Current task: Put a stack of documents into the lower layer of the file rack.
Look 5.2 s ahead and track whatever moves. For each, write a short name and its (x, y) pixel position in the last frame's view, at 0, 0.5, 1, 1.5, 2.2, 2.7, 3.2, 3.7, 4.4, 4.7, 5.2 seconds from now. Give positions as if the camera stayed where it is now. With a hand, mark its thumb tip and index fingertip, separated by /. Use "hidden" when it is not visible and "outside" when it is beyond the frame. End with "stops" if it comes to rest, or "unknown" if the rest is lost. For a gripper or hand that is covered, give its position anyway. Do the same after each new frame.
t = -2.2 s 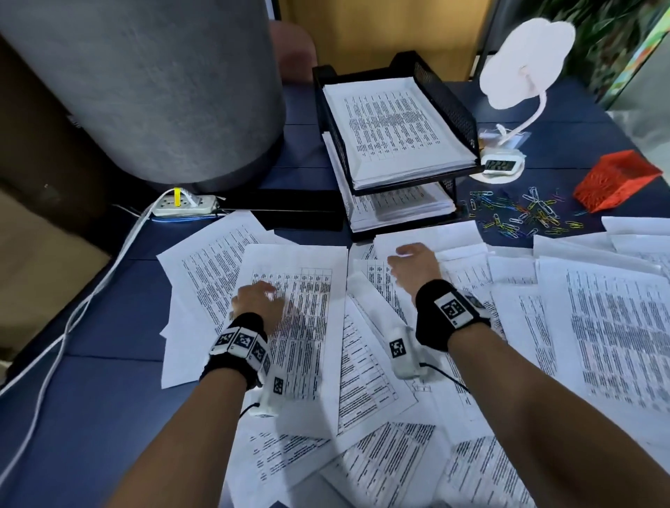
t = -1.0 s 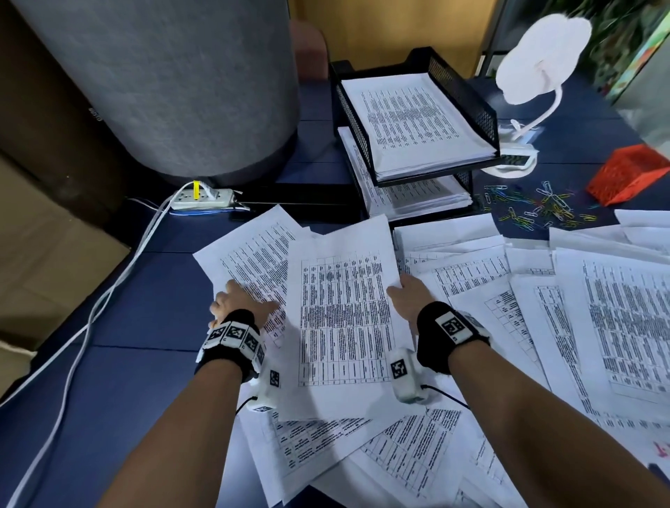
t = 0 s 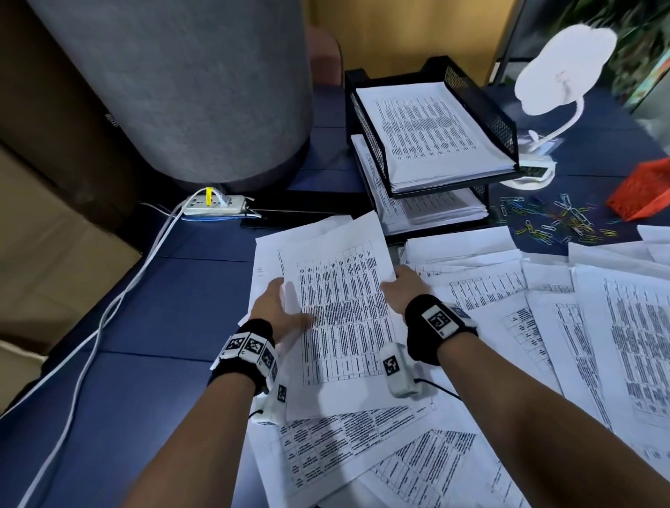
stack of printed table sheets: (337, 314) (338, 307) (355, 241) (390, 215) (397, 196) (399, 203) (426, 151) (437, 108) (441, 127) (435, 128) (432, 131)
stack of sheets marked HR: hidden hidden (356, 333) (356, 333) (356, 333) (356, 333) (356, 333) (356, 333) (356, 333) (356, 333) (351, 313)
left hand: (316, 316)/(279, 279) (296, 278)/(262, 275) (302, 223)/(302, 227) (339, 228)/(323, 214) (348, 184)/(334, 162) (356, 205)/(350, 200) (371, 201)/(360, 193) (386, 191)/(384, 184) (401, 196)/(392, 184) (393, 230)/(382, 215) (341, 296)/(323, 286)
right hand: (387, 283)/(389, 276) (384, 290)/(386, 291) (413, 239)/(411, 235) (444, 242)/(449, 219) (453, 211)/(458, 190) (450, 252)/(448, 233) (466, 242)/(463, 237) (493, 189)/(500, 189) (491, 158)/(497, 156) (480, 156)/(489, 165) (430, 245)/(437, 247)

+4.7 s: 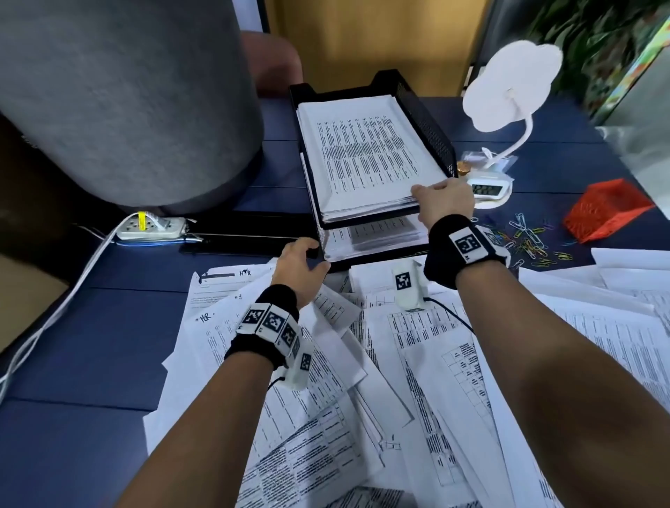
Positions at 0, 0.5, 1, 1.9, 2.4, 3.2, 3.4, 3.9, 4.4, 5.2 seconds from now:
stack of sheets marked HR: (277, 361) (276, 355) (268, 367) (281, 367) (296, 361) (283, 388) (275, 397) (260, 382) (224, 301) (230, 241)
left hand: (325, 261)/(317, 244) (274, 332)/(258, 319) (238, 346)/(214, 329) (229, 350)/(198, 318) (231, 342)/(213, 332) (244, 362)/(240, 353) (241, 359)/(234, 381) (235, 376)/(217, 388) (185, 281)/(175, 285) (198, 246)/(187, 232)
right hand: (412, 184)/(422, 193) (364, 278)/(369, 281) (328, 350)/(334, 356) (365, 349)/(364, 355) (378, 343)/(376, 343) (352, 354)/(370, 334) (342, 353)/(351, 341) (338, 355)/(355, 338) (318, 276)/(320, 257) (312, 251)/(314, 222)

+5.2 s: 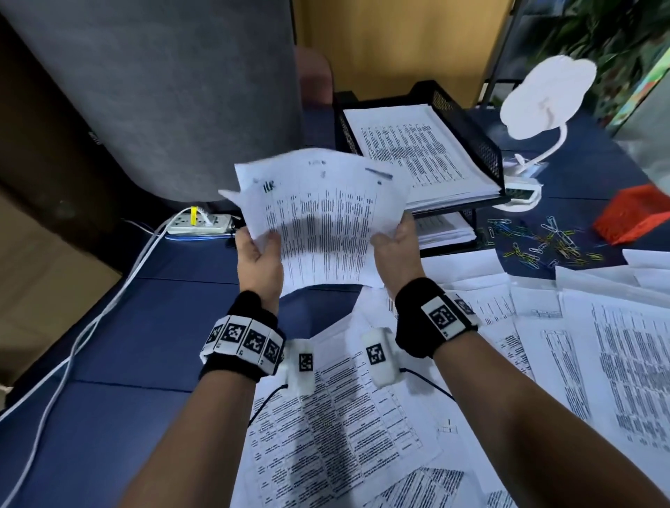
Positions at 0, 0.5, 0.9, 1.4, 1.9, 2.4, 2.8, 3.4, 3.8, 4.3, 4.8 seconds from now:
stack of sheets marked HR: (322, 222) (315, 223) (319, 273) (370, 249) (415, 230) (430, 226) (427, 228) (460, 244) stops
stack of printed table sheets: (335, 419) (335, 419) (335, 419) (335, 419) (335, 419) (335, 419) (335, 419) (344, 408) (367, 329) (350, 232) (343, 244)
left hand: (275, 232)/(266, 219) (270, 231)/(268, 225) (272, 278)/(267, 274) (325, 291)/(323, 289) (354, 262)/(355, 260) (359, 343)/(351, 309) (357, 342)/(345, 312) (349, 325)/(340, 324) (314, 278)/(310, 284) (291, 256)/(287, 267) (301, 254)/(286, 245)
right hand: (378, 239)/(380, 212) (369, 250)/(368, 240) (388, 300)/(385, 297) (412, 292)/(413, 298) (425, 271)/(430, 275) (443, 243)/(447, 242) (449, 243)/(446, 239) (408, 329)/(410, 332) (417, 331)/(411, 325) (406, 256)/(407, 241) (391, 252)/(401, 243)

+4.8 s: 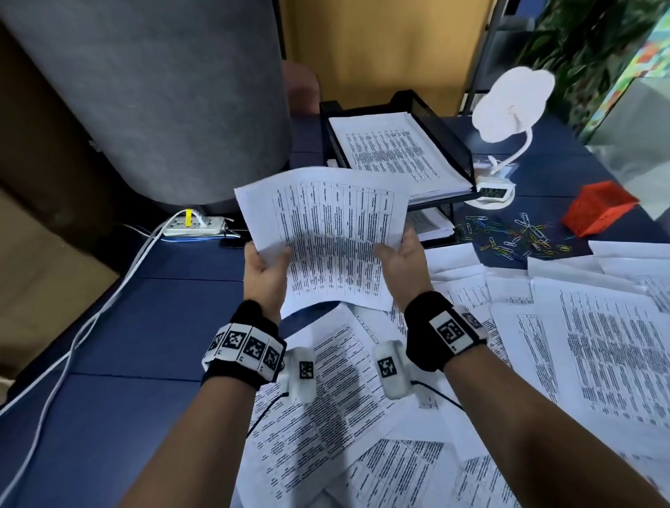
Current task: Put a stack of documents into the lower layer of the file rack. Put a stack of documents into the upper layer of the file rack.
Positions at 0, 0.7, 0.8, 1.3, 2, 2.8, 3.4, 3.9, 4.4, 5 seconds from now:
stack of printed table sheets: (329, 239) (322, 256) (319, 269) (348, 267) (375, 240) (403, 231) (400, 231) (393, 230) stops
stack of printed table sheets: (319, 403) (319, 403) (319, 403) (319, 403) (319, 403) (319, 403) (319, 403) (360, 335) (367, 316) (327, 214)
left hand: (290, 247)/(276, 239) (291, 268)/(285, 269) (290, 282)/(282, 285) (303, 289)/(301, 292) (337, 276)/(337, 271) (344, 337)/(334, 310) (344, 330)/(332, 303) (342, 331)/(334, 316) (322, 285)/(313, 270) (281, 238)/(274, 231)
right hand: (372, 243)/(382, 235) (387, 285)/(382, 284) (388, 288)/(385, 288) (404, 291)/(394, 287) (398, 277)/(399, 279) (430, 240)/(431, 241) (418, 241)/(421, 237) (393, 290)/(393, 298) (398, 290)/(399, 292) (370, 233)/(371, 231)

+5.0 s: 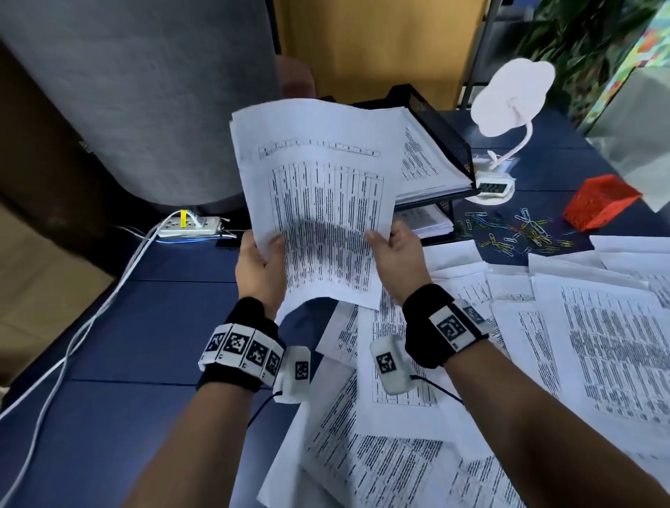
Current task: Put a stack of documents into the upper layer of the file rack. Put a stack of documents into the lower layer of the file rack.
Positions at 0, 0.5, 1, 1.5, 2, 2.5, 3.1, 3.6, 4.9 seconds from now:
stack of printed table sheets: (322, 215) (314, 210) (349, 179) (408, 158) (402, 154) (396, 154) stops
stack of printed table sheets: (607, 348) (607, 348) (607, 348) (607, 348) (607, 348) (607, 348) (607, 348) (573, 354) (535, 354)
left hand: (277, 238)/(270, 230) (273, 233)/(279, 230) (309, 204)/(304, 192) (354, 272)/(345, 260) (372, 335)/(354, 295) (371, 333)/(353, 286) (455, 336)/(440, 312) (441, 332)/(439, 312) (503, 358)/(490, 313)
right hand: (368, 231)/(369, 229) (370, 265)/(369, 259) (402, 257)/(402, 263) (439, 217)/(449, 221) (437, 180)/(438, 181) (460, 218)/(466, 220) (546, 330)/(534, 316) (589, 329)/(584, 317) (572, 330)/(613, 323)

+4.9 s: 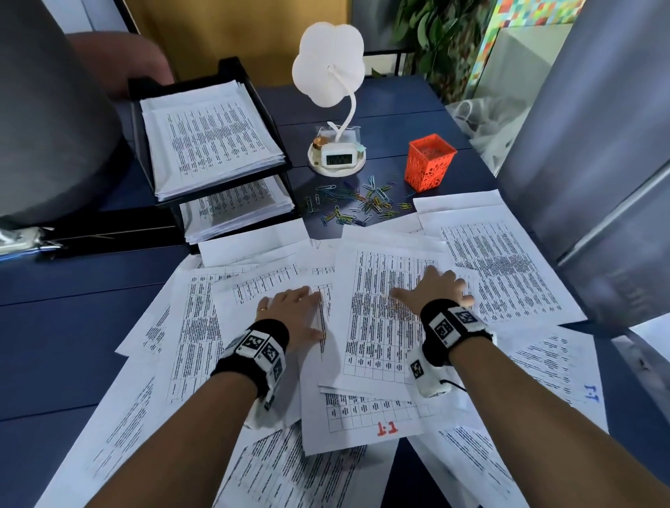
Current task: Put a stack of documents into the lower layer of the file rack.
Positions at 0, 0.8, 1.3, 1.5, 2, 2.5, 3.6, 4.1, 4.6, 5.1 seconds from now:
stack of printed table sheets: (387, 316) (384, 317) (372, 299) (376, 319) (376, 344) (373, 343) (322, 242) (314, 224) (296, 258) (261, 259)
left hand: (322, 331)/(317, 288) (349, 306)/(336, 304) (328, 297)/(319, 305) (326, 306)/(323, 313) (317, 315)/(302, 274) (317, 296)/(289, 283) (258, 232)/(245, 214) (263, 244)/(250, 230) (256, 277)/(246, 277) (219, 316)/(209, 312)
right hand: (390, 292)/(430, 278) (378, 311)/(418, 276) (396, 277)/(445, 268) (423, 294)/(426, 285) (423, 306)/(430, 300) (413, 301)/(415, 300) (376, 235)/(379, 214) (365, 246)/(370, 216) (357, 280)/(356, 267) (319, 277)/(310, 270)

